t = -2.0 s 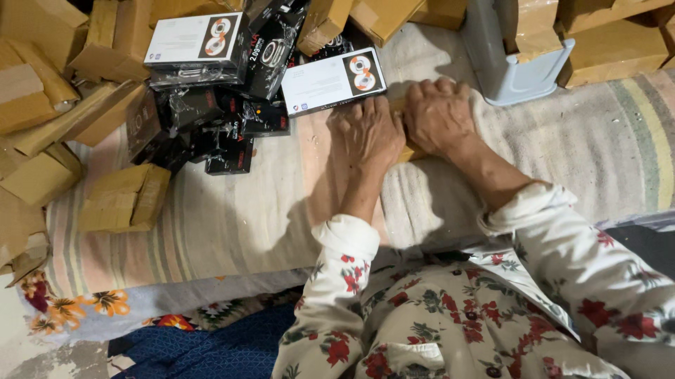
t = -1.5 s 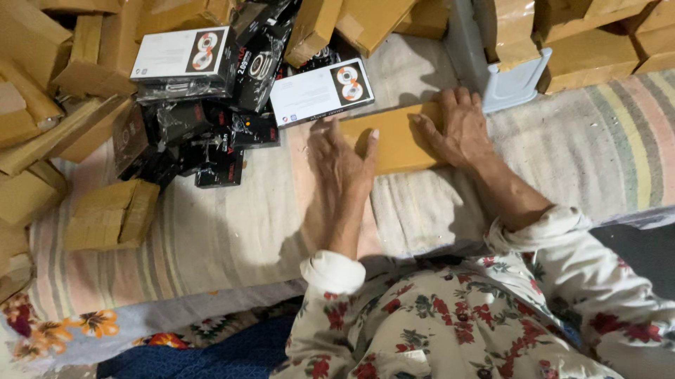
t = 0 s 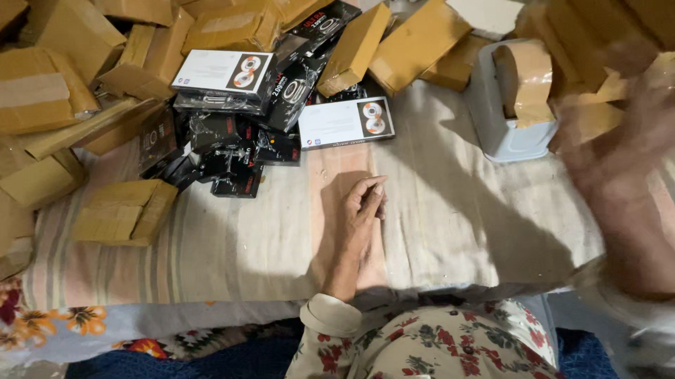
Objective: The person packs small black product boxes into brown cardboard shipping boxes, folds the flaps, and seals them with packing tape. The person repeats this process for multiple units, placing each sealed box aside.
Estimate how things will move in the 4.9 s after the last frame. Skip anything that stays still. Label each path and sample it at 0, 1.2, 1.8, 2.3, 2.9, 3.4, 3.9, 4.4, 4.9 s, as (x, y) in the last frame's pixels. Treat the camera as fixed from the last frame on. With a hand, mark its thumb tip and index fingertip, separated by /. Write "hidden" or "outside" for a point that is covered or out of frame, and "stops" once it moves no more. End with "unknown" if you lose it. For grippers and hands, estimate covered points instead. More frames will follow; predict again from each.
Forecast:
black product box with white back: (346, 122) (415, 145) (466, 187) (507, 181) (515, 180) stops
brown cardboard shipping box: (419, 44) (419, 44) (451, 38) (534, 102) (525, 186) (461, 216) (490, 254) (508, 241) (587, 256)
left hand: (380, 191)/(386, 180) (414, 178)/(405, 138) (403, 74)/(400, 83) (410, 170)/(423, 161) (372, 212)/(389, 211) (349, 199)/(352, 185) (412, 206)/(382, 152) (404, 208)/(404, 192) (415, 215)/(415, 185)

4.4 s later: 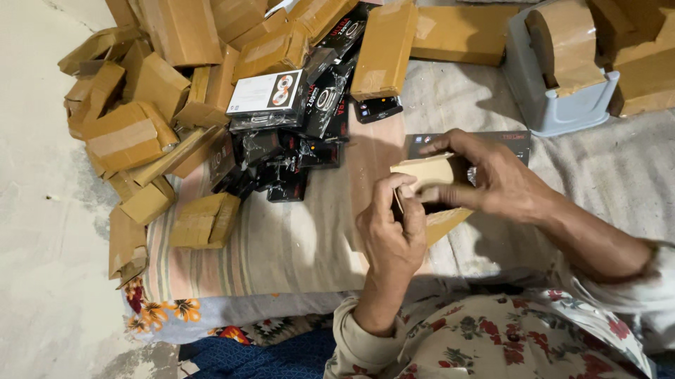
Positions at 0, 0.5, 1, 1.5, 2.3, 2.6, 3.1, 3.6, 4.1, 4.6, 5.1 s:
black product box with white back: (485, 145) (485, 145) (452, 151) (526, 95) (485, 154) (440, 181) (438, 122) (456, 109) hidden hidden hidden
brown cardboard shipping box: (430, 195) (446, 197) (440, 202) (428, 207) (437, 220) (431, 198) (455, 138) (458, 138) (458, 142) (453, 135) (418, 133)
left hand: (407, 191)/(407, 176) (412, 196)/(413, 168) (408, 209)/(409, 178) (391, 208)/(398, 177) (402, 183)/(406, 168) (368, 157)/(389, 149) (405, 119)/(420, 93) (424, 111)/(420, 83) (428, 121)/(436, 109) (491, 151)/(418, 120) (437, 155)/(462, 95)
right hand: (438, 184)/(428, 155) (474, 144)/(457, 130) (447, 162)/(446, 132) (549, 76)/(552, 67) (511, 189)/(510, 151) (453, 212)/(461, 133) (471, 123)/(483, 94) (486, 76)/(478, 68) (488, 109)/(476, 102) (501, 135)/(471, 115) (608, 88)/(606, 79)

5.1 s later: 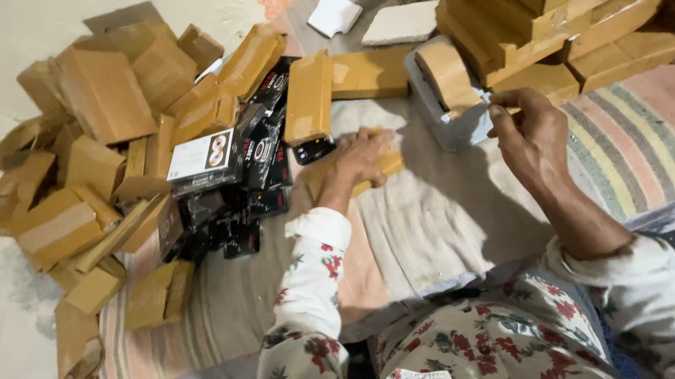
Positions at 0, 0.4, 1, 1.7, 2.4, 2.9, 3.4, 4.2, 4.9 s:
strip of brown packing tape: hidden hidden (470, 101) (476, 126) (473, 131) (458, 165) (402, 151) (387, 151) (340, 139)
left hand: (381, 183)/(391, 126) (409, 91)/(393, 107) (449, 86)/(448, 84) (436, 97)/(436, 108) (477, 120)/(473, 132) (451, 160)/(456, 162) (392, 195)/(342, 160) (378, 193)/(340, 145) (368, 182)/(298, 149)
right hand: (497, 111)/(496, 103) (474, 97)/(488, 82) (487, 94)/(508, 74) (485, 126)/(499, 120) (482, 130)/(485, 134) (461, 163)/(467, 168) (396, 149)/(406, 147) (383, 149)/(396, 135) (359, 173)/(358, 125)

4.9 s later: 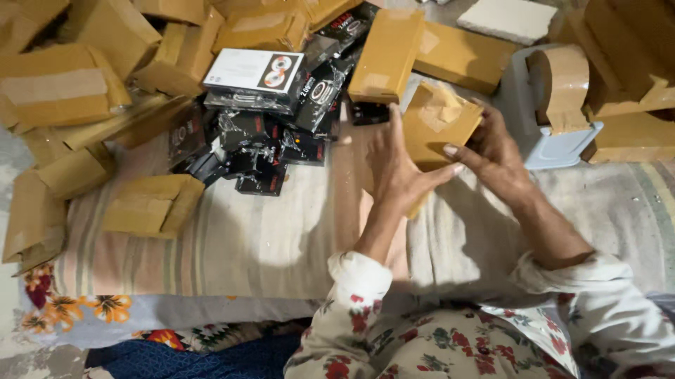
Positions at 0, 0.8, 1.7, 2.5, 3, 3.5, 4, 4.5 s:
brown cardboard shipping box: (438, 132) (434, 184) (436, 190) (450, 190) (417, 186) (425, 153) (440, 152) (434, 153)
strip of brown packing tape: (441, 107) (442, 162) (446, 152) (433, 150) (426, 150) hidden hidden hidden
left hand: (450, 163)/(390, 101) (446, 163)/(425, 130) (446, 154)/(427, 162) (468, 183)/(466, 122) (438, 175)/(405, 148) (406, 130)/(396, 136) (396, 122)/(388, 126) (398, 122)/(390, 129)
right hand: (447, 151)/(464, 99) (452, 182)/(452, 131) (442, 162)/(453, 152) (475, 153)/(466, 145) (442, 182)/(441, 181) (457, 126)/(472, 112) (410, 232)/(398, 200) (427, 187)/(445, 131)

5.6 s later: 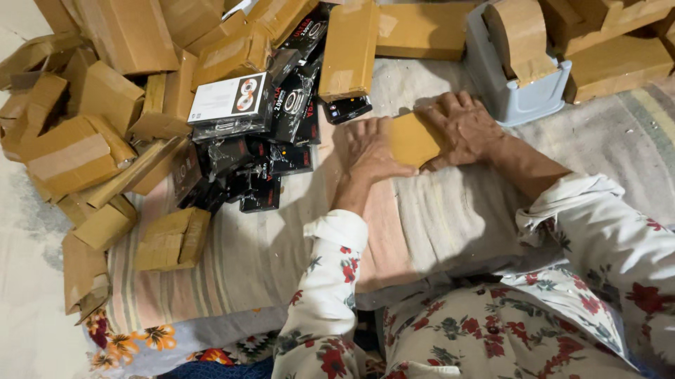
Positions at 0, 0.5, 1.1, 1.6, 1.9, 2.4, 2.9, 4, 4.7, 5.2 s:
brown cardboard shipping box: (411, 139) (414, 143) (410, 138) (405, 141) (406, 145) (407, 144) (402, 146) (422, 172) (421, 166) (417, 164)
left hand: (412, 177)/(392, 114) (408, 150)/(391, 115) (393, 116)/(383, 121) (391, 124)/(384, 119) (398, 117)/(383, 121) (393, 121)/(379, 126) (388, 124)/(376, 133) (402, 177)/(385, 146) (408, 146)/(383, 140) (401, 147)/(384, 147)
right hand: (429, 173)/(421, 107) (411, 155)/(414, 106) (406, 116)/(426, 106) (399, 125)/(424, 105) (405, 123)/(421, 108) (413, 123)/(418, 109) (406, 135)/(420, 119) (434, 173)/(436, 140) (419, 149)/(444, 119) (425, 135)/(442, 126)

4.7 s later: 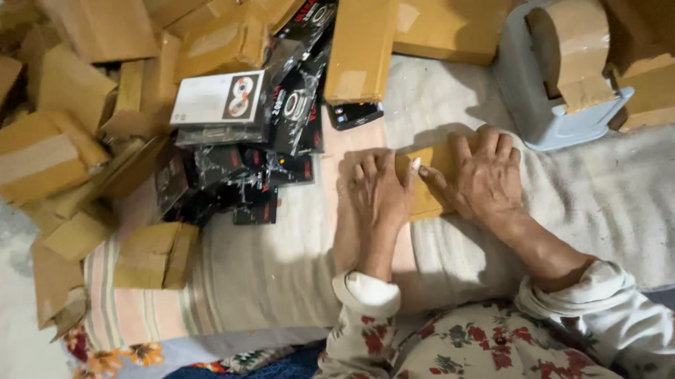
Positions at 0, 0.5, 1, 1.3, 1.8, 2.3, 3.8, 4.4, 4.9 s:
brown cardboard shipping box: (430, 183) (426, 179) (427, 188) (446, 217) hidden hidden hidden hidden hidden
black product box: (355, 114) (355, 114) (355, 114) (355, 114) (355, 114) (355, 114) (398, 137) (438, 157) hidden
brown cardboard shipping box: (361, 48) (361, 48) (361, 48) (361, 48) (361, 48) (361, 48) (361, 48) (383, 87) (431, 163)
left hand: (418, 160)/(390, 150) (410, 160)/(390, 158) (409, 234)/(403, 173) (399, 248)/(402, 205) (409, 200)/(408, 196) (401, 208)/(399, 201) (332, 109)/(308, 106) (406, 169)/(350, 131) (435, 214)/(344, 147)
right hand: (430, 165)/(459, 133) (436, 149)/(456, 140) (455, 232)/(450, 174) (493, 230)/(496, 198) unknown

